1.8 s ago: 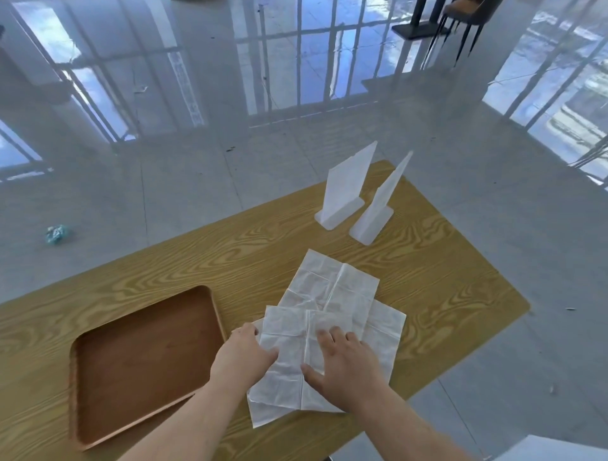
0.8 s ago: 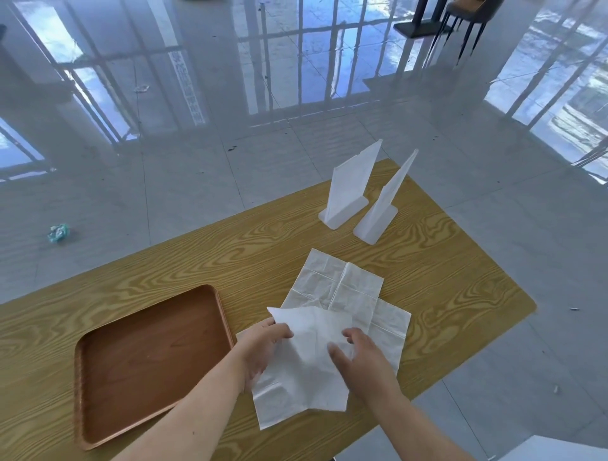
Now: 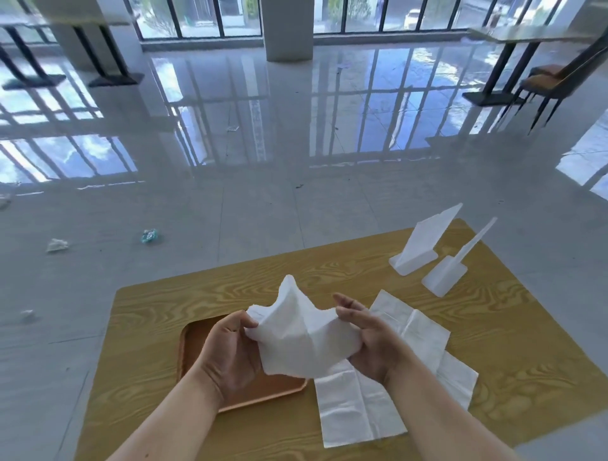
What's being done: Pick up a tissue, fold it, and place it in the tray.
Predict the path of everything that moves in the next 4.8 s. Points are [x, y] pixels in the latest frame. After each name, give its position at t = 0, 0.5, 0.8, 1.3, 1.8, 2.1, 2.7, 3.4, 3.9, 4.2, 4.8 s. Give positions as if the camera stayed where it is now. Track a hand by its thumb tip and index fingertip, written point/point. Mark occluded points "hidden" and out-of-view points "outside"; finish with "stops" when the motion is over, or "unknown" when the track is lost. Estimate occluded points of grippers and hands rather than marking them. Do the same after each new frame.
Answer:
white paper tissue: [302, 333] [268, 337] [275, 335] [263, 341] [263, 334] [273, 321] [270, 308] [250, 336] [261, 328] [256, 326] [241, 322]
left hand: [263, 329]/[282, 317] [236, 304]/[253, 311] [264, 326]/[280, 336] [246, 298]/[264, 310] [242, 302]/[251, 306] [228, 312]/[242, 299] [213, 274]/[247, 283] [242, 271]/[258, 249] [260, 345]/[252, 304] [242, 319]/[243, 322] [228, 288]/[240, 287]
right hand: [332, 315]/[329, 300] [294, 286]/[273, 263] [314, 265]/[292, 254] [287, 321]/[269, 319] [295, 306]/[283, 306] [316, 301]/[300, 290] [340, 304]/[306, 287] [269, 349]/[261, 315] [272, 329]/[280, 269] [274, 324]/[265, 288] [255, 314]/[248, 312]

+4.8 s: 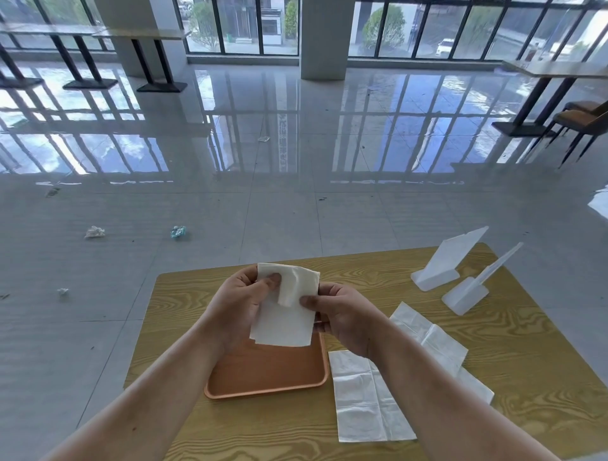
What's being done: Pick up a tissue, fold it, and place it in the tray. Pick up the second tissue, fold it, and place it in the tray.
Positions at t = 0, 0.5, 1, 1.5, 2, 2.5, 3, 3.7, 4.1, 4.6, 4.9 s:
white paper tissue: [286, 306] [294, 293] [307, 297] [280, 313] [264, 339] [263, 336] [266, 340] stops
white paper tissue: [367, 398] [367, 398] [367, 398] [367, 398] [367, 398] [367, 398] [367, 398] [375, 394] [381, 392] [388, 322] [357, 287]
left hand: [277, 275]/[286, 276] [271, 290]/[284, 288] [306, 290]/[288, 272] [274, 307]/[271, 312] [251, 332]/[243, 344] [259, 361]/[260, 338] [270, 358]/[268, 334] [375, 360]/[361, 340] [382, 363]/[369, 357] [388, 300]/[389, 300] [343, 263]/[344, 270]
right hand: [298, 300]/[291, 299] [312, 291]/[303, 284] [326, 297]/[317, 272] [296, 310]/[295, 315] [283, 337]/[286, 349] [271, 346]/[271, 329] [277, 355]/[275, 330] [404, 413]/[395, 396] [405, 410]/[396, 394] [413, 333]/[392, 354] [376, 297]/[372, 283]

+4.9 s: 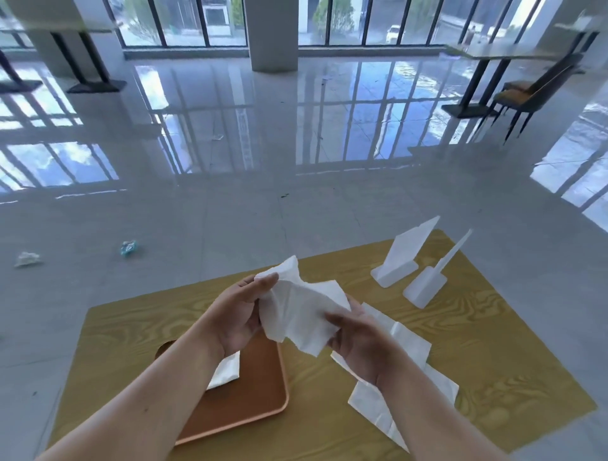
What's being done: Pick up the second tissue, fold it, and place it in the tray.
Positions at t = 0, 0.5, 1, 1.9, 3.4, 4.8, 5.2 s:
white paper tissue: [300, 306] [260, 317] [257, 315] [248, 316] [243, 309] [213, 348] [212, 364]
left hand: [280, 281]/[287, 286] [222, 306]/[223, 292] [223, 277]/[220, 275] [241, 308]/[230, 273] [224, 295]/[233, 297] [196, 346]/[192, 358] [194, 363]/[189, 373]
right hand: [322, 315]/[320, 296] [293, 304]/[295, 271] [286, 328]/[290, 331] [255, 311]/[267, 293] [248, 299]/[245, 301] [232, 345]/[229, 348] [232, 362]/[231, 367]

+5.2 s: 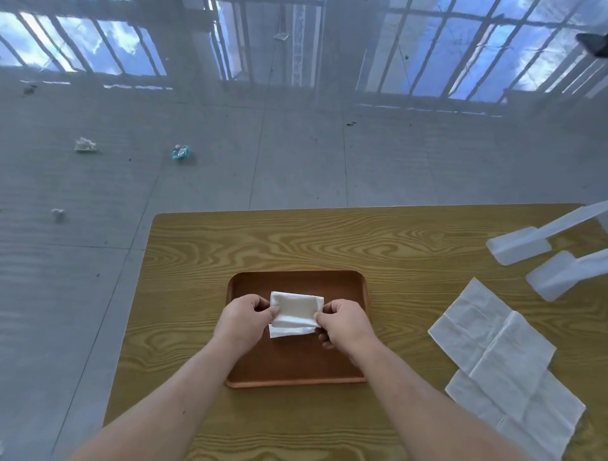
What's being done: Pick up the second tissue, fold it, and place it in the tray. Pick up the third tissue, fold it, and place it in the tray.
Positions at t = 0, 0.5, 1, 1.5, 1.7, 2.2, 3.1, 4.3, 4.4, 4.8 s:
white paper tissue: [493, 344] [493, 344] [493, 344] [493, 344] [493, 344] [493, 344] [509, 363] [446, 330] [441, 327] [415, 307]
left hand: [276, 307]/[271, 317] [286, 321]/[276, 297] [293, 354]/[289, 313] [293, 358]/[290, 313] [296, 355]/[290, 313] [383, 351]/[373, 322] [504, 371]/[477, 342] [435, 308]/[421, 301] [428, 306]/[415, 299] [397, 301]/[350, 230]
right hand: [318, 315]/[317, 321] [317, 321]/[319, 291] [305, 351]/[308, 314] [306, 349]/[306, 312] [306, 347]/[307, 312] [421, 362]/[424, 324] [520, 393]/[508, 420] [542, 330]/[474, 309] [525, 332]/[477, 304] [486, 326]/[512, 265]

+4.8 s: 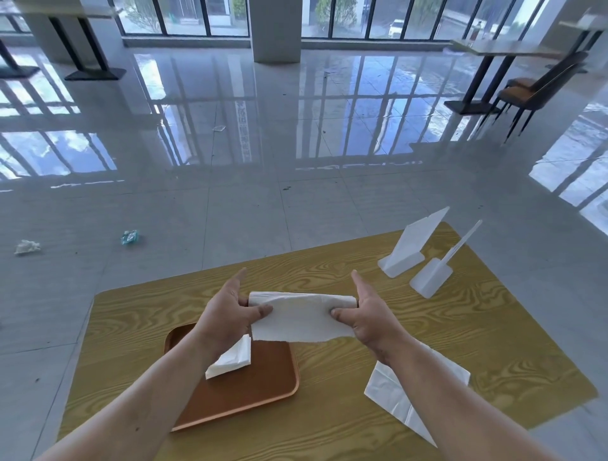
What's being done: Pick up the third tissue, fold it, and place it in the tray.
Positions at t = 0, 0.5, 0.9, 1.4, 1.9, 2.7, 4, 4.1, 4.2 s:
white paper tissue: [302, 317] [300, 313] [304, 308] [309, 311] [300, 324] [289, 312] [290, 262] [289, 262] [288, 268]
left hand: [271, 309]/[244, 269] [268, 298]/[269, 287] [268, 297]/[269, 291] [292, 285]/[292, 281] [289, 292]/[281, 319] [276, 307]/[277, 295] [269, 260]/[279, 253] [264, 259]/[276, 253] [260, 264]/[272, 258]
right hand: [330, 313]/[352, 270] [332, 298]/[334, 276] [343, 299]/[337, 302] [329, 322]/[322, 305] [313, 317]/[321, 278] [311, 309]/[302, 298] [311, 255]/[299, 255] [311, 258]/[299, 254] [311, 261]/[296, 256]

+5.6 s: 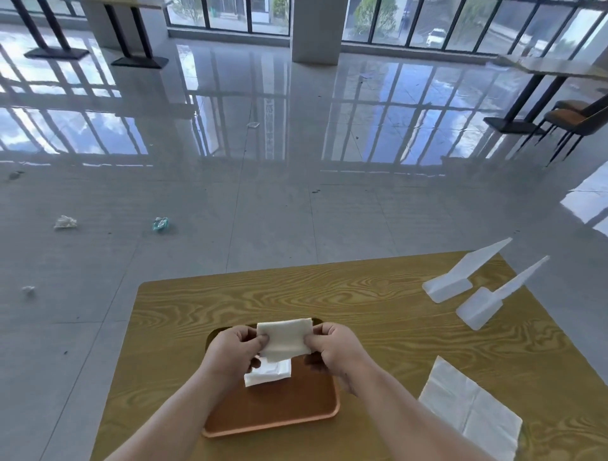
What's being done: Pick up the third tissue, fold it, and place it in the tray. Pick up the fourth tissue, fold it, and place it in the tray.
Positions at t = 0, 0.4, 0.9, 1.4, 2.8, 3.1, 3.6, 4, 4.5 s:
white paper tissue: [285, 339] [267, 361] stops
white paper tissue: [470, 411] [470, 411] [470, 411] [470, 411] [470, 411] [446, 416] [458, 402] [474, 382] [446, 358]
left hand: [265, 338]/[264, 346] [245, 363]/[244, 369] [263, 400]/[268, 369] [333, 394]/[330, 363] [391, 403]/[376, 381] [381, 392]/[360, 381] [399, 390]/[387, 388] [387, 347]/[380, 350] [351, 312]/[350, 296]
right hand: [307, 340]/[303, 340] [289, 365]/[289, 356] [288, 397]/[278, 368] [385, 397]/[390, 366] [449, 441]/[434, 412] [433, 434]/[449, 440] [446, 415]/[447, 414] [461, 368]/[465, 350] [455, 329]/[451, 322]

